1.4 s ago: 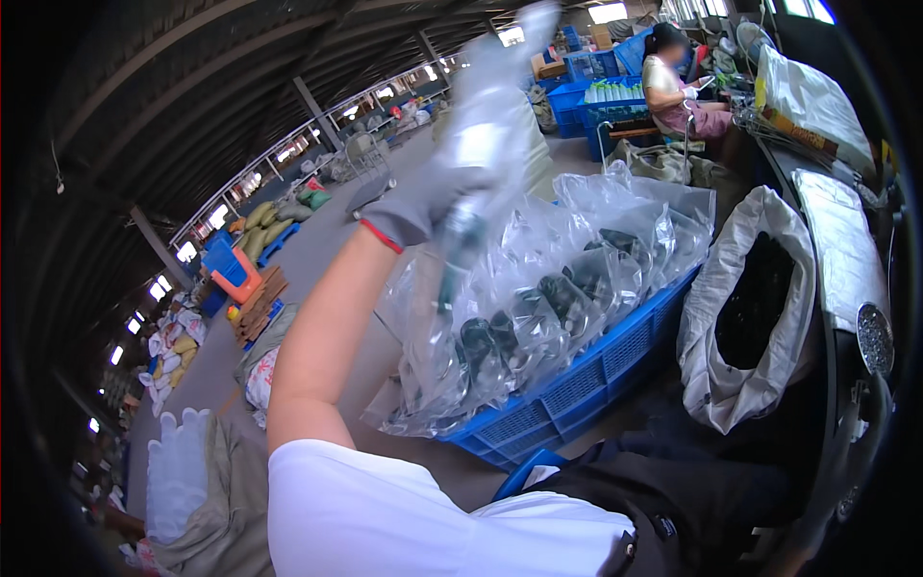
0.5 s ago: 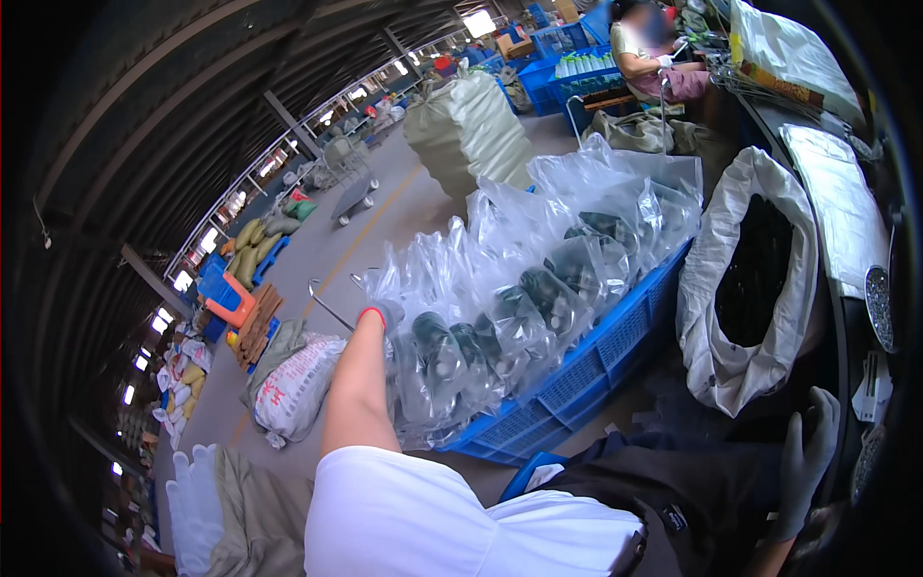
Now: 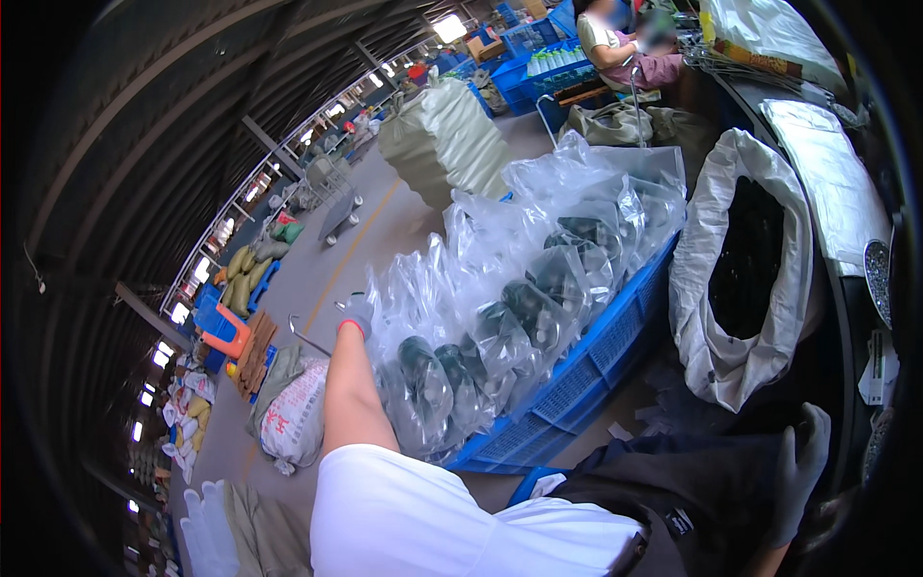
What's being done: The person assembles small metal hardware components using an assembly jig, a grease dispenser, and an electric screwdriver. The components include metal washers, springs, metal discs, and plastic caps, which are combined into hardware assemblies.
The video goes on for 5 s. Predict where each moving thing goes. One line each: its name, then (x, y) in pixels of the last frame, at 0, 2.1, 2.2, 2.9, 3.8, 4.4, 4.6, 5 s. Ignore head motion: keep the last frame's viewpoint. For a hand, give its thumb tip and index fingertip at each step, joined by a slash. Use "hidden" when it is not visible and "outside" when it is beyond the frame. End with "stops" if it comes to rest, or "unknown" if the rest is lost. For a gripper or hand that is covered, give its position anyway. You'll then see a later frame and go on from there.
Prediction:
left hand: (367, 317)/(364, 311) (760, 316)/(753, 287) (764, 323)/(758, 294) (771, 351)/(777, 342) unknown
right hand: (795, 437)/(808, 408) (770, 537)/(786, 525) (774, 532)/(788, 522) (778, 488)/(803, 464) unknown

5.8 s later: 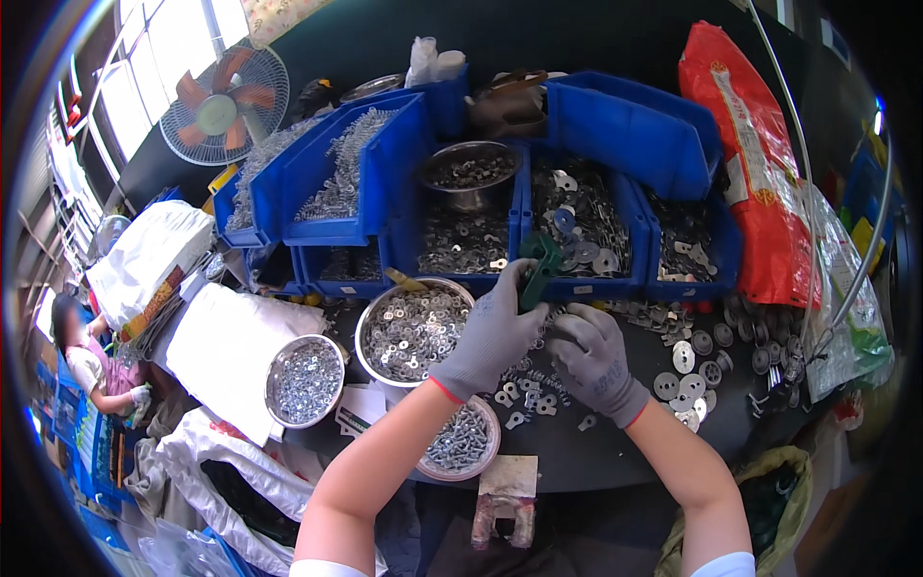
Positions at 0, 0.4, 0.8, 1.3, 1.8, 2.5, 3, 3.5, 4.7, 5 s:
green plastic caulking gun handle: (537, 271) (556, 316) (505, 268) (549, 313) (514, 289) (577, 330) (584, 344) (564, 355) (494, 398) (475, 419)
small metal push plate: hidden hidden hidden hidden (596, 334) (575, 333) hidden hidden hidden hidden
metal release lever: hidden hidden hidden hidden hidden hidden (645, 324) (610, 396) (503, 384) (466, 420)
left hand: (545, 310)/(531, 268) (539, 344)/(556, 294) (513, 303)/(497, 257) (533, 358)/(540, 291) (520, 328)/(509, 287) (581, 363)/(569, 321) (588, 372)/(583, 352) (574, 380)/(564, 361) (514, 427)/(502, 368) (474, 460)/(483, 402)
right hand: (561, 351)/(558, 343) (559, 309)/(536, 332) (552, 367)/(547, 363) (550, 332)/(531, 347) (585, 340)/(592, 321) (595, 366)/(582, 369) (656, 334)/(647, 320) (619, 410)/(618, 394) (600, 406)/(618, 395) (586, 416)/(602, 408)

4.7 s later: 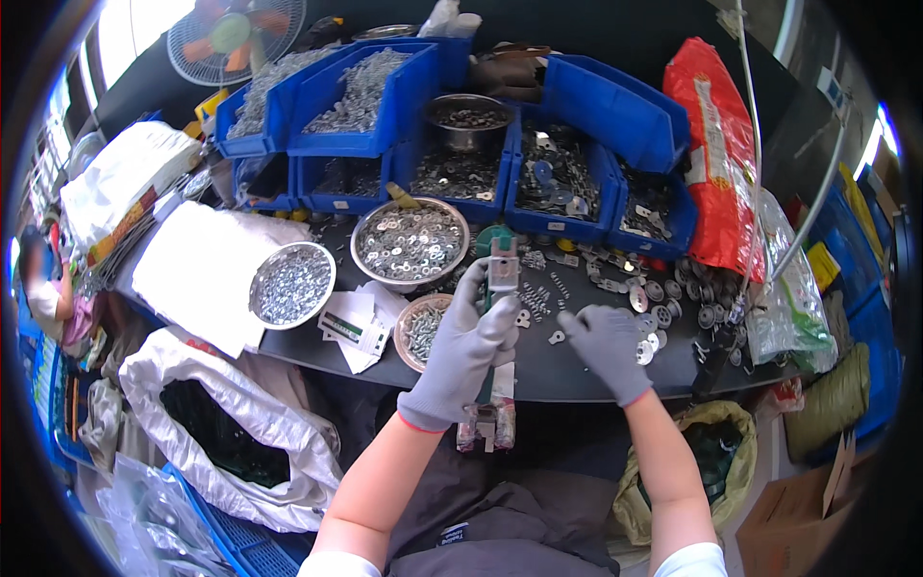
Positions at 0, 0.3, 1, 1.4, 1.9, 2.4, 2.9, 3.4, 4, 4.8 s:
green plastic caulking gun handle: (495, 281) (476, 301) (593, 368) (563, 350) (554, 351) (559, 355) (561, 349) (555, 349) (563, 350) (578, 354)
metal release lever: (503, 268) (469, 301) (587, 397) (564, 376) (558, 380) (566, 381) (571, 374) (562, 373) (568, 373) (583, 382)
long steel plunger rod: hidden hidden hidden hidden hidden hidden hidden hidden (773, 399) (721, 392)
left hand: (516, 300)/(499, 261) (478, 333)/(480, 291) (593, 416)/(584, 363) (565, 388)/(563, 348) (555, 389)/(552, 345) (559, 392)/(560, 350) (564, 385)/(563, 342) (553, 385)/(552, 339) (566, 386)/(564, 343) (579, 392)/(584, 350)
right hand: (567, 326)/(581, 321) (551, 339)/(564, 336) (650, 384)/(648, 372) (764, 354)/(765, 351) (751, 298)/(758, 296) (742, 301)/(746, 297) (750, 295)/(758, 296) (767, 336)/(757, 346) (763, 434)/(761, 434) (819, 329)/(814, 324)

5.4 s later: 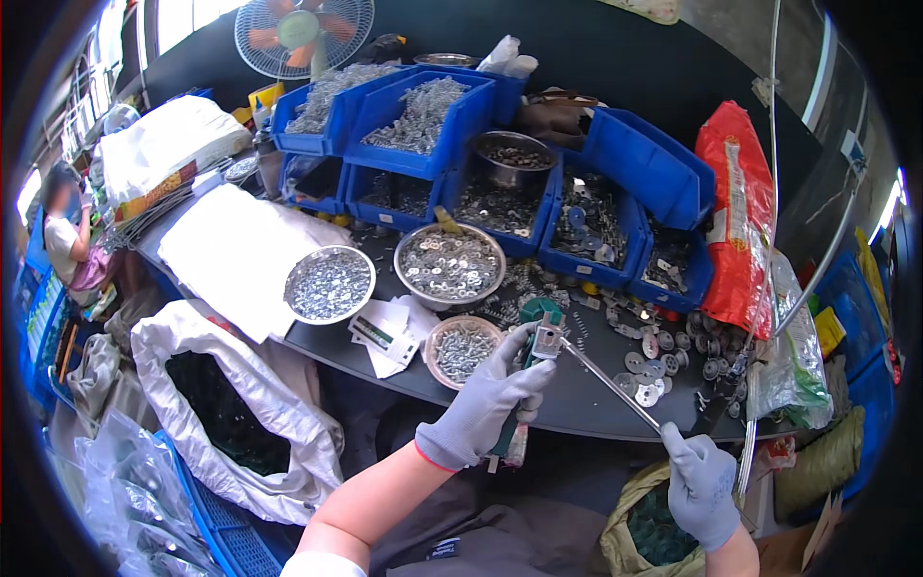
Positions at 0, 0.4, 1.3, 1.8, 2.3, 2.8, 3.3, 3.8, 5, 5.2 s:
green plastic caulking gun handle: (532, 346) (516, 319) (524, 393) (486, 453) (486, 458) (486, 458) (483, 462) (484, 472) (473, 480) (473, 480)
metal release lever: (547, 342) (544, 345) (551, 430) hidden hidden hidden hidden hidden hidden hidden
long steel plunger rod: (617, 392) (590, 388) (537, 398) (502, 425) (500, 443) (500, 443) (500, 443) (500, 443) hidden hidden
steel coil spring: hidden hidden hidden hidden hidden (509, 412) (505, 430) (501, 447) hidden hidden
round green plastic cap: hidden hidden hidden hidden hidden (707, 516) (507, 436) stops
perforated metal disc: hidden hidden hidden hidden hidden hidden hidden (573, 421) (506, 436) (506, 436)
black power screwdriver: (717, 407) (717, 407) (717, 407) (717, 407) (717, 407) (717, 407) (717, 407) (717, 407) (735, 403) (721, 406)
left hand: (552, 366)/(546, 331) (525, 371)/(516, 315) (530, 478)/(530, 398) (483, 491)/(492, 478) (533, 350)/(530, 333) (503, 426)/(516, 405) (506, 471)/(508, 414) (511, 478)/(508, 406) (468, 368)/(468, 348) (472, 349)/(466, 339)
right hand: (678, 461)/(667, 427) (646, 452)/(631, 420) (575, 448)/(562, 416) (467, 484)/(464, 482) (653, 519)/(668, 507) (696, 512)/(701, 511) (513, 485)/(496, 468) (567, 453)/(580, 418) (720, 407)/(746, 403) (705, 414)/(731, 408)

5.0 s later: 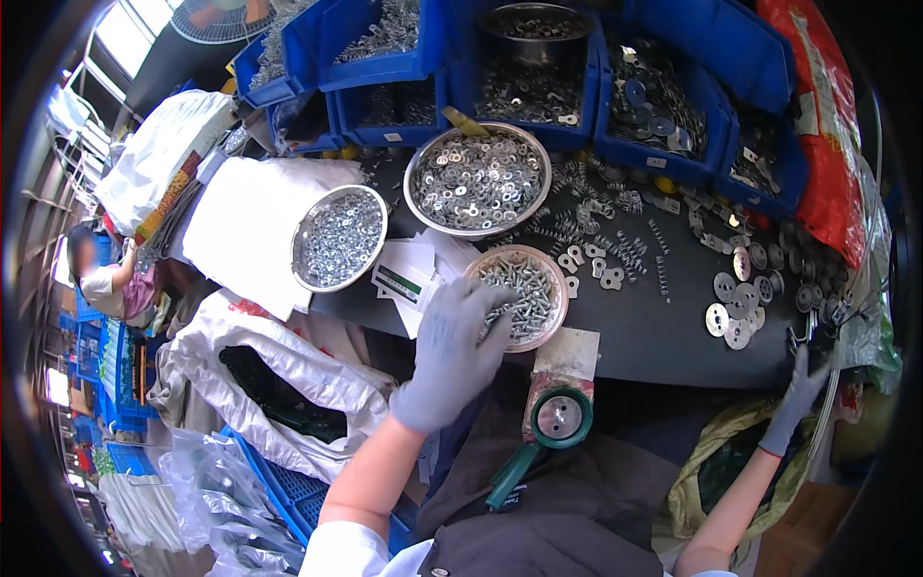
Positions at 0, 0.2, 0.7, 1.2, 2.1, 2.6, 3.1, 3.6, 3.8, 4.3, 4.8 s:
black power screwdriver: (822, 343) (807, 342) (794, 409) (727, 471) (734, 438) (695, 428) (605, 429) (697, 481) (722, 482) (734, 503) (735, 495)
small silver screw: hidden hidden (549, 359) (561, 424) (579, 412) (564, 408) (553, 418) (540, 429) (540, 429) hidden hidden
left hand: (509, 321)/(505, 294) (515, 287)/(508, 274) (543, 373)/(543, 357) (542, 431)/(556, 413) (545, 478)/(569, 427) (550, 483)/(571, 427) (551, 478)/(566, 430) (531, 333)/(524, 318) (507, 310)/(510, 298) (545, 429)/(557, 416) (540, 443)/(550, 426)
right hand: (807, 346)/(832, 344) (790, 348)/(816, 344) (793, 419)/(824, 341) (772, 487)/(794, 362) (774, 449)/(784, 357) (695, 444)/(724, 347) (558, 443)/(606, 364) (654, 502)/(731, 337) (683, 479)/(754, 358) (780, 549)/(835, 380) (775, 524)/(818, 366)

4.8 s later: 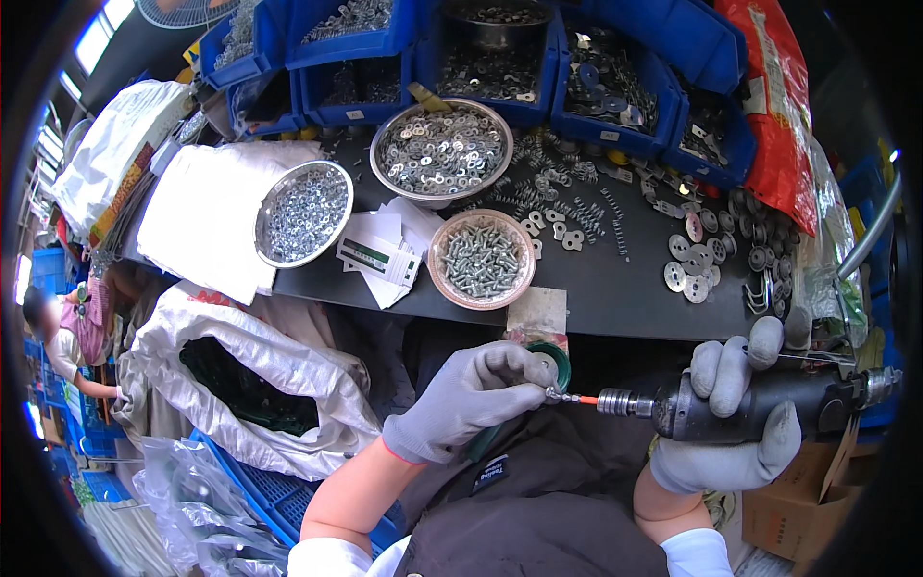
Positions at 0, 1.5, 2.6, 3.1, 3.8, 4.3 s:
black power screwdriver: (738, 404) (686, 380) (742, 362) (783, 301) hidden hidden
gray plastic piston disc: hidden hidden hidden hidden (716, 226) (618, 284)
small metal washer: hidden hidden hidden hidden (426, 144) (544, 367)
left hand: (534, 393)/(541, 376) (453, 403)/(459, 371) (483, 378)/(474, 374) (437, 161)/(430, 150) (429, 150)/(424, 146) (539, 377)/(532, 369)
right hand: (788, 415)/(788, 283) (699, 372)/(698, 296) (720, 357)/(739, 316) (748, 352)/(767, 345) (722, 230)/(729, 215) (623, 283)/(632, 260)

